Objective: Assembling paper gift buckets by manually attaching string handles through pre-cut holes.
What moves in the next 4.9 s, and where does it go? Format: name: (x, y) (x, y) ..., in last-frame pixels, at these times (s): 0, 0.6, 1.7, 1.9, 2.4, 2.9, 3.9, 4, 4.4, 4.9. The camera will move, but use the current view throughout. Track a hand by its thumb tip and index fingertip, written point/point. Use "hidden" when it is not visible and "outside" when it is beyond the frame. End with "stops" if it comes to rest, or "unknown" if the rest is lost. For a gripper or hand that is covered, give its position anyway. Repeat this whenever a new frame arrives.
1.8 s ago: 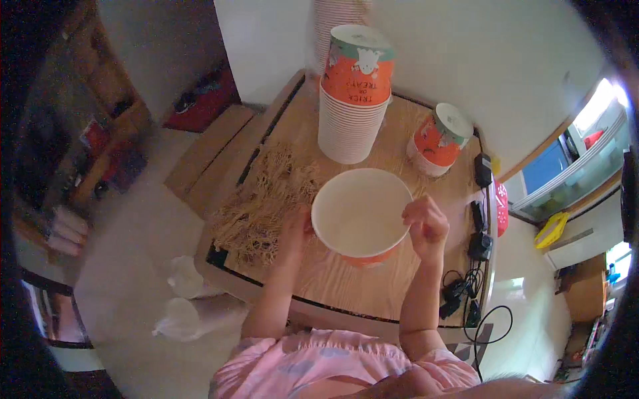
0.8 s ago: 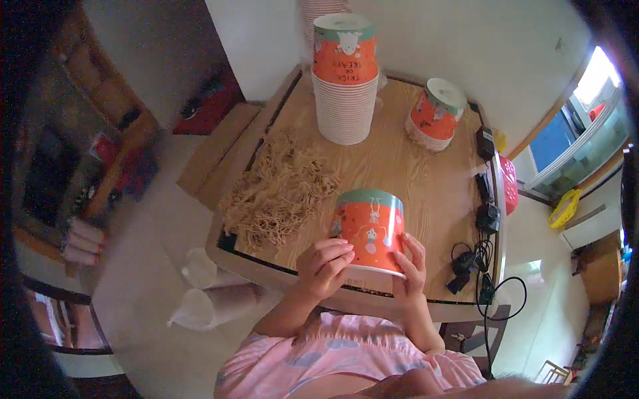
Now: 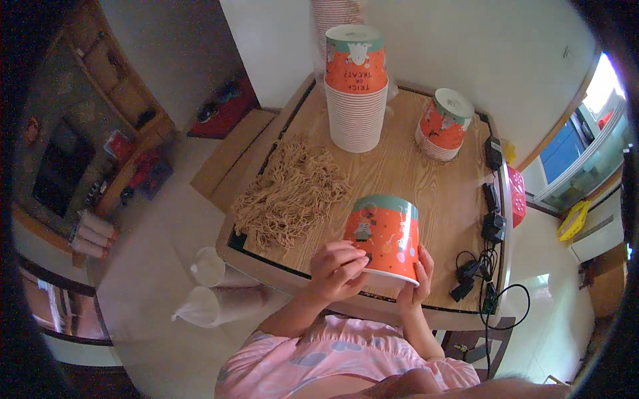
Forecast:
orange Halloween paper bucket with white interior: (383, 239) (396, 243) (404, 241) (404, 235) stops
tan twine string handle: hidden hidden hidden hidden (304, 210) (343, 275) (397, 268) (397, 268) (399, 271) (379, 275)
left hand: (369, 269)/(366, 260) (386, 244)/(386, 235) (387, 205)/(386, 200) (359, 209)/(357, 205) (309, 215)/(305, 213) (335, 265)/(334, 261) (325, 266)/(325, 261) (325, 265)/(325, 261) (318, 267)/(319, 264) (336, 268)/(339, 263)
right hand: (411, 276)/(414, 261) (414, 270)/(421, 251) (429, 253)/(445, 228) (431, 250)/(445, 217) (446, 256)/(459, 245) (355, 284)/(350, 276) (492, 266)/(481, 266) (493, 264)/(482, 263) (502, 265)/(494, 263) (416, 274)/(410, 276)

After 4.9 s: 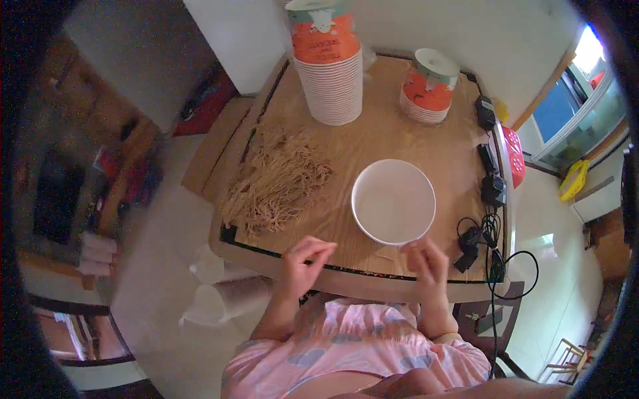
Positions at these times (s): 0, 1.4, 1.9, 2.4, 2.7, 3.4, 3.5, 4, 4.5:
orange Halloween paper bucket with white interior: (393, 201) (399, 210) (398, 209) (398, 208) (398, 209) (399, 209) (399, 208) (414, 215) (409, 233)
tan twine string handle: (374, 253) (367, 185) (366, 185) (366, 184) (366, 183) (364, 184) (365, 183) (371, 186) (377, 189)
left hand: (328, 250)/(331, 244) (359, 187)/(366, 178) (356, 189)/(364, 179) (357, 189)/(365, 178) (358, 185)/(364, 177) (359, 185)/(363, 179) (359, 185)/(363, 180) (365, 190)/(370, 190) (374, 186)/(375, 188)
right hand: (414, 249)/(407, 252) (378, 191)/(376, 190) (379, 188)/(380, 189) (378, 187)/(379, 187) (378, 187)/(379, 188) (375, 187)/(376, 188) (376, 188)/(377, 190) (363, 221)/(363, 212) (384, 192)/(390, 190)

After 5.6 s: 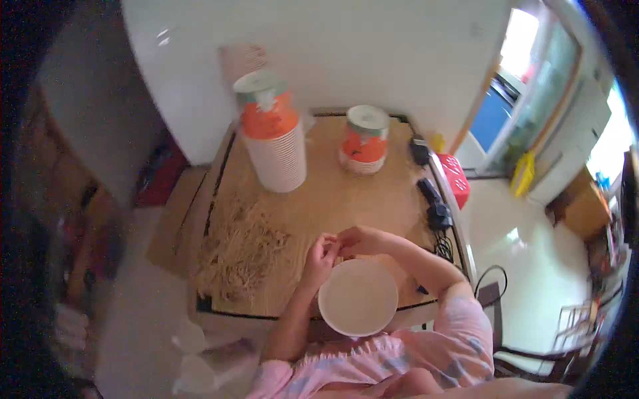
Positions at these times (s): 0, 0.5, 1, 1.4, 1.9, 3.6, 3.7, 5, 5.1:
orange Halloween paper bucket with white interior: (358, 296) (359, 303) (360, 304) (360, 305) (360, 305) (362, 310) (362, 310) (356, 315) (356, 315)
left hand: (338, 243)/(336, 241) (346, 260)/(345, 263) (343, 261)/(340, 265) (341, 264)/(337, 267) (339, 264)/(337, 264) (339, 276)/(341, 267) (340, 276)/(341, 267) (337, 267)/(342, 272) (337, 266)/(342, 271)
right hand: (339, 259)/(339, 259) (345, 256)/(346, 256) (347, 249)/(349, 251) (348, 238)/(351, 244) (346, 256)/(351, 262) (344, 260)/(344, 261) (344, 260)/(344, 260) (346, 273)/(346, 268) (347, 274)/(345, 268)

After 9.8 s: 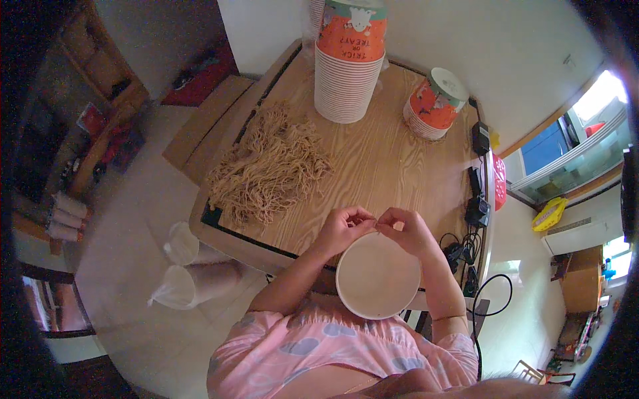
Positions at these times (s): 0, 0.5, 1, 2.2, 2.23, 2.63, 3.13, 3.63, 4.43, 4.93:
left hand: (374, 223)/(372, 220) (374, 226)/(374, 221) (375, 224)/(373, 222) (368, 221)/(371, 220) (368, 221)/(371, 220) (367, 222)/(369, 222) (366, 226)/(367, 225) stops

